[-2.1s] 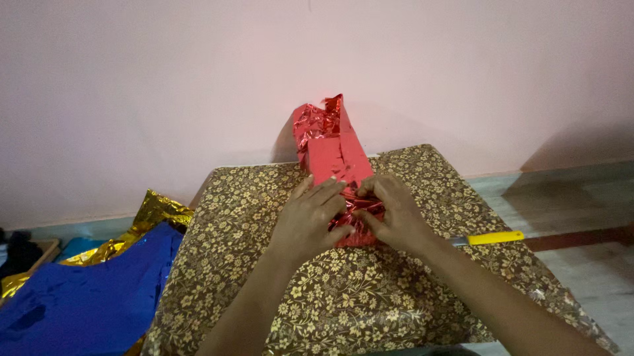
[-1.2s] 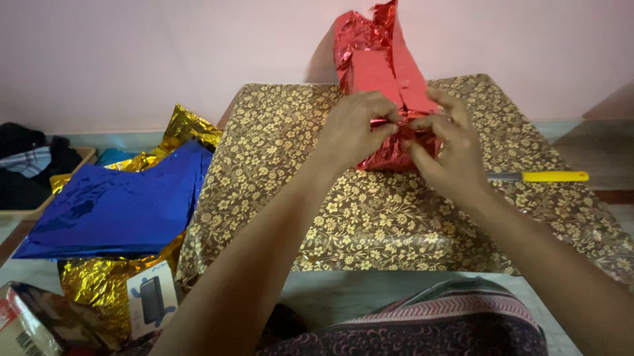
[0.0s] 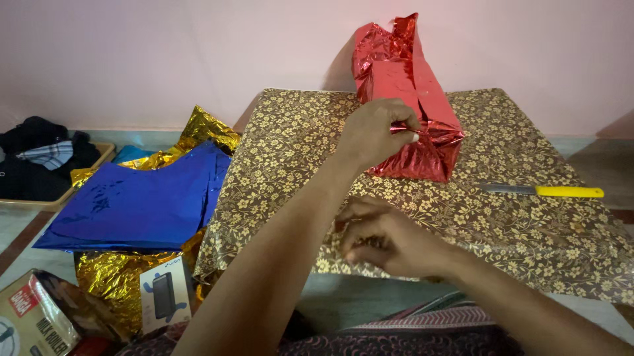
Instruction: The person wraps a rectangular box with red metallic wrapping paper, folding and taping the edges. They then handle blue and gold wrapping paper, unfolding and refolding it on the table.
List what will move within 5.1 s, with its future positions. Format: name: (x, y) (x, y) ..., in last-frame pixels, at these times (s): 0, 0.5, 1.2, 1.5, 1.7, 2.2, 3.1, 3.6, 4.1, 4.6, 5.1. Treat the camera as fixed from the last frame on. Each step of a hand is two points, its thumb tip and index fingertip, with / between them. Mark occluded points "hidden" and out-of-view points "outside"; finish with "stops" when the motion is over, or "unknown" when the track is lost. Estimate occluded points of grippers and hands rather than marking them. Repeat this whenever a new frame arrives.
piece of clear tape: hidden (430, 158) (431, 140) (424, 144) stops
left hand: (413, 137)/(411, 133) (416, 138)/(412, 130) (413, 145)/(410, 142) (416, 146)/(411, 139) (413, 144)/(411, 138) (417, 148)/(410, 142) (415, 148)/(412, 142) (423, 148)/(413, 143) (422, 147)/(413, 140) (416, 142)/(414, 141) (415, 142)/(411, 139)
right hand: (349, 264)/(349, 260) (451, 141)/(444, 139) (435, 148)/(443, 130) (428, 152)/(440, 136) (431, 151)/(441, 133) (423, 150)/(435, 120) (435, 125)/(446, 115) (432, 144)/(438, 133) (433, 147)/(440, 135) (433, 148)/(441, 138) (439, 150)/(441, 137)

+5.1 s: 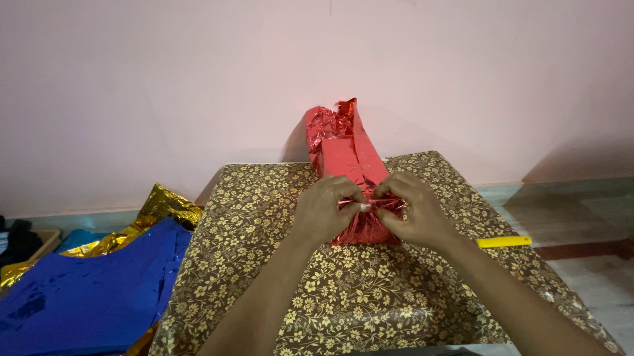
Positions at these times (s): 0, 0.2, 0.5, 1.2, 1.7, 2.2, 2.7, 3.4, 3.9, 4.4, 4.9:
left hand: (358, 205)/(355, 203) (358, 206)/(355, 204) (360, 207)/(356, 202) (362, 209)/(352, 203) (356, 213)/(356, 210) (360, 214)/(358, 202) (353, 224)/(351, 216) (349, 220)/(337, 223) (354, 217)/(341, 197) (353, 216)/(346, 188) (357, 224)/(350, 188)
right hand: (380, 211)/(380, 199) (374, 207)/(380, 197) (374, 209)/(380, 199) (372, 206)/(375, 196) (370, 207)/(374, 197) (367, 207)/(372, 198) (366, 207)/(373, 200) (367, 208)/(375, 198) (359, 206)/(369, 195) (388, 200)/(382, 189) (394, 191)/(382, 183)

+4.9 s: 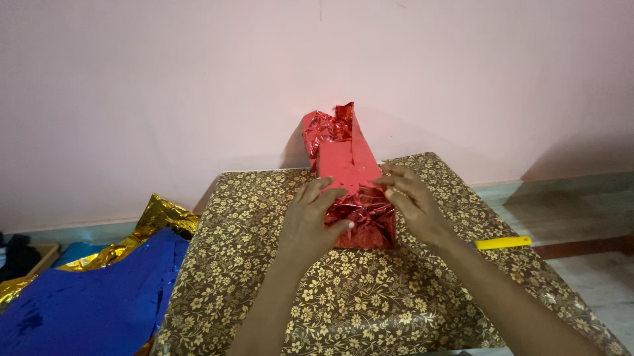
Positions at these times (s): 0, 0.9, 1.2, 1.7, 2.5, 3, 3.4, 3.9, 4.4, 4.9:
box wrapped in red metallic paper: (349, 182) (344, 191) (349, 202) (344, 201) (346, 201) (332, 204) (335, 209) (334, 207) (337, 212) (335, 214)
left hand: (352, 228)/(344, 193) (345, 223)/(300, 171) (302, 224)/(309, 181) (344, 208)/(339, 182) (330, 192)/(319, 191) (328, 210)/(306, 180) (339, 238)/(309, 182) (363, 223)/(340, 188) (355, 268)/(365, 232) (351, 267)/(365, 227)
right hand: (389, 194)/(377, 186) (379, 188)/(365, 187) (387, 164)/(383, 159) (362, 166)/(363, 157) (363, 139)/(367, 144) (355, 204)/(357, 185) (356, 261)/(368, 190) (373, 247)/(383, 203) (373, 268)/(375, 221) (399, 284)/(387, 235)

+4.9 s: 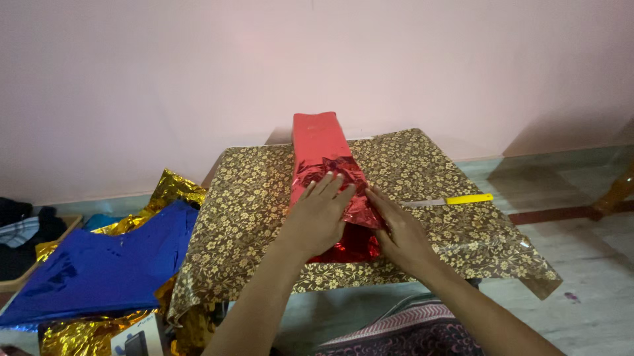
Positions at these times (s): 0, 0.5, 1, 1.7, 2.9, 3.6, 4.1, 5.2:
left hand: (340, 215)/(352, 183) (349, 243)/(349, 212) (363, 250)/(349, 229) (306, 198)/(288, 170) (309, 209)/(293, 188) (305, 206)/(287, 180) (310, 199)/(292, 187) (309, 194)/(308, 192)
right hand: (380, 230)/(371, 190) (357, 178)/(349, 161) (334, 200)/(329, 183) (343, 216)/(333, 203) (324, 232)/(310, 202) (313, 235)/(310, 213) (316, 239)/(312, 212) (327, 243)/(324, 232)

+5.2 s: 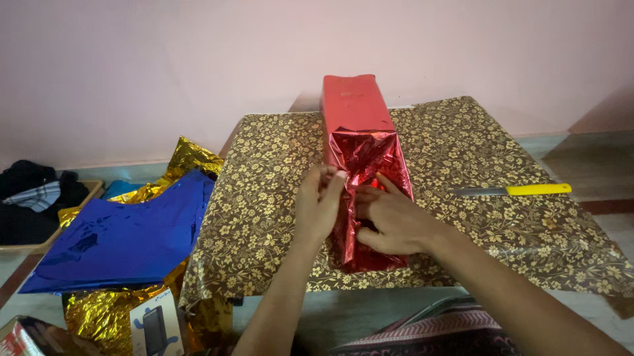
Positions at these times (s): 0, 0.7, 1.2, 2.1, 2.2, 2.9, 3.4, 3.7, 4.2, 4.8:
left hand: (342, 176)/(340, 173) (368, 176)/(351, 173) (363, 184)/(347, 181) (357, 183)/(347, 182) (358, 183)/(348, 181) (348, 180)/(333, 169) (350, 176)/(329, 167) (354, 178)/(333, 166) (331, 186)/(312, 166) (330, 201)/(312, 170)
right hand: (361, 235)/(357, 220) (399, 178)/(396, 168) (387, 185)/(385, 177) (375, 213)/(373, 210) (381, 213)/(377, 207) (522, 213)/(516, 207) (528, 217)/(521, 201) (519, 200)/(515, 181) (383, 182)/(389, 149) (351, 227)/(338, 180)

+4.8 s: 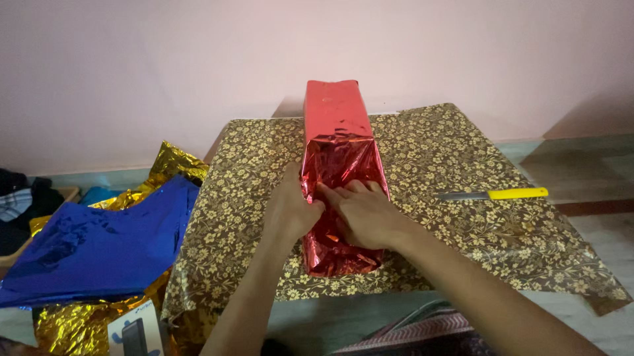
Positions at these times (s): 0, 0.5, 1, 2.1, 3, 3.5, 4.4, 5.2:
box wrapped in red metallic paper: (339, 151) (340, 145) (347, 143) (350, 132) stops
left hand: (318, 204)/(299, 173) (324, 189)/(317, 181) (320, 188)/(337, 175) (355, 188)/(360, 171) (360, 200)/(368, 178) (348, 214)/(365, 171) (350, 217)/(354, 196) (341, 190)/(331, 172)
right hand: (339, 231)/(325, 183) (338, 229)/(331, 200) (394, 172)/(389, 158) (389, 170)/(386, 169) (390, 173)/(390, 174) (381, 180)/(381, 166) (380, 205)/(356, 181) (373, 190)/(361, 186)

